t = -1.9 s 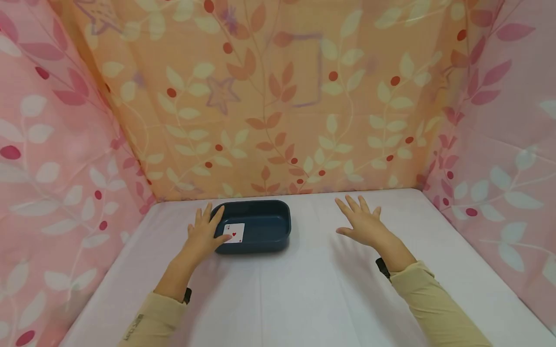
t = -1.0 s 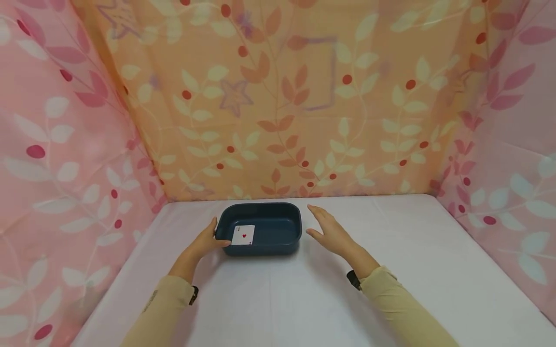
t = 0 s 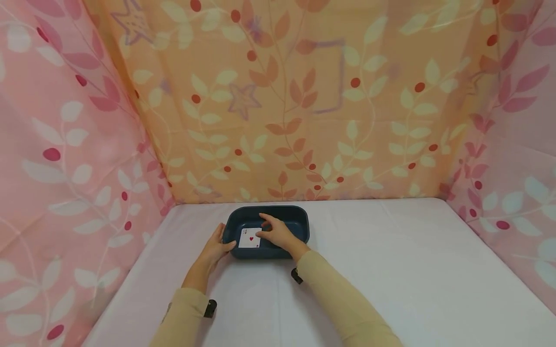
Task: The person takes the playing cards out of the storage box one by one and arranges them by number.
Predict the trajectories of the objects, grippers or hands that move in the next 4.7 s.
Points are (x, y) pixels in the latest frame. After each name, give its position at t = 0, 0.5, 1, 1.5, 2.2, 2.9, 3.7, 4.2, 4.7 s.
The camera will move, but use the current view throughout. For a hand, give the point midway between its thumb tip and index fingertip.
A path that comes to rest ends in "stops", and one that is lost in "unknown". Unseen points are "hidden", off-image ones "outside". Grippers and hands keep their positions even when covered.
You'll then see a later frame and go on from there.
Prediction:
ace of hearts playing card: (250, 238) (250, 238) (250, 238) (250, 238) (251, 238) (252, 239) (249, 235) (265, 223) (289, 216)
right hand: (257, 224) (254, 236) (254, 240) (255, 240) (255, 241) (256, 241) (252, 229) (269, 215) (295, 208)

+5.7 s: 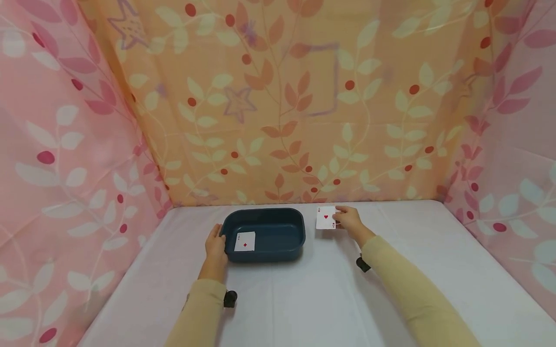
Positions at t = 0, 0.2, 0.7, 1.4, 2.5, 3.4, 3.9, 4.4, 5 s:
right hand: (334, 212) (337, 216) (332, 217) (335, 216) (296, 213) (261, 227) (249, 237) (249, 241) (252, 245)

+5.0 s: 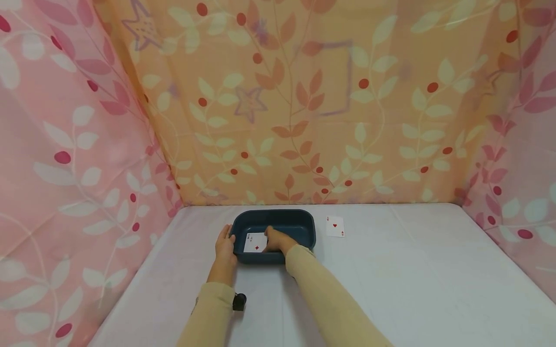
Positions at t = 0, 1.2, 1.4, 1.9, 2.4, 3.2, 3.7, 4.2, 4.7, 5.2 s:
ace of diamonds playing card: (257, 245) (255, 240) (261, 238) (282, 233) (301, 229) (323, 226) (338, 226) (353, 226) (361, 226) (364, 226)
right hand: (261, 246) (258, 232) (265, 228) (287, 223) (308, 220) (330, 217) (347, 216) (362, 217) (372, 220) (375, 222)

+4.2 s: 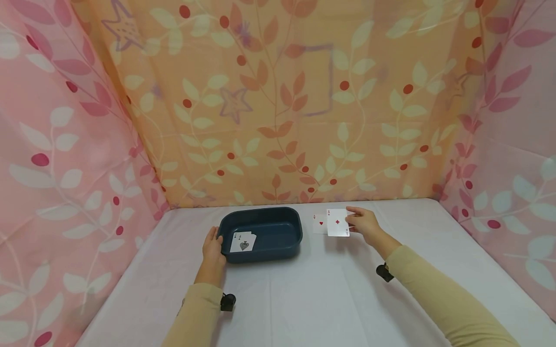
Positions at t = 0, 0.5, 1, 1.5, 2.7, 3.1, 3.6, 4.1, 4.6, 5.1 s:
ace of diamonds playing card: (338, 223) (346, 222) (348, 222) (350, 222) (346, 223) stops
right hand: (346, 214) (356, 217) (359, 218) (360, 218) (358, 222) (357, 221) (348, 212) (328, 211) (306, 215) (286, 220)

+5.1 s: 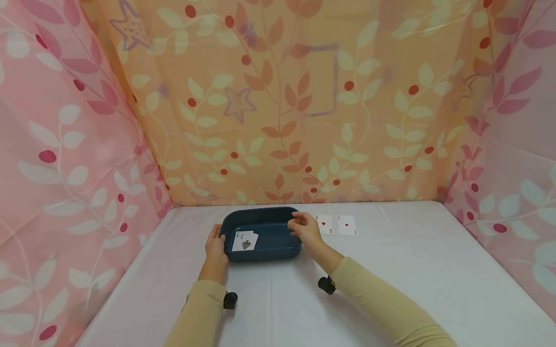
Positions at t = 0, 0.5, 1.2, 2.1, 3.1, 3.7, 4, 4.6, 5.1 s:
ace of spades playing card: (245, 242) (245, 242) (245, 242) (245, 242) (246, 242) (246, 237) (254, 229) (280, 223) (291, 224)
right hand: (288, 220) (272, 225) (251, 233) (246, 243) (250, 243) (250, 235) (259, 224) (285, 216) (296, 217)

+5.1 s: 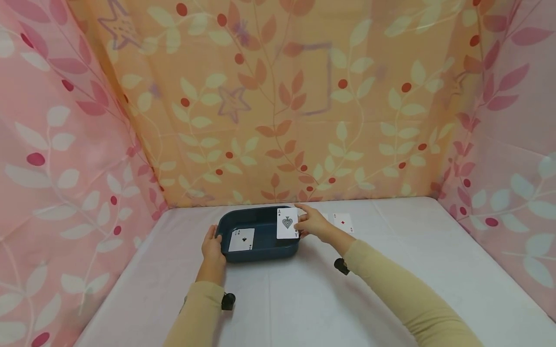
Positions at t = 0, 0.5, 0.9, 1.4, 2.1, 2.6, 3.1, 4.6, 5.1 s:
ace of spades playing card: (288, 223) (298, 221) (305, 221) (313, 222) (329, 222) (339, 221) (348, 222) (369, 222) (369, 221)
right hand: (293, 216) (304, 214) (310, 214) (320, 214) (336, 215) (346, 216) (356, 219) (382, 225) (382, 223)

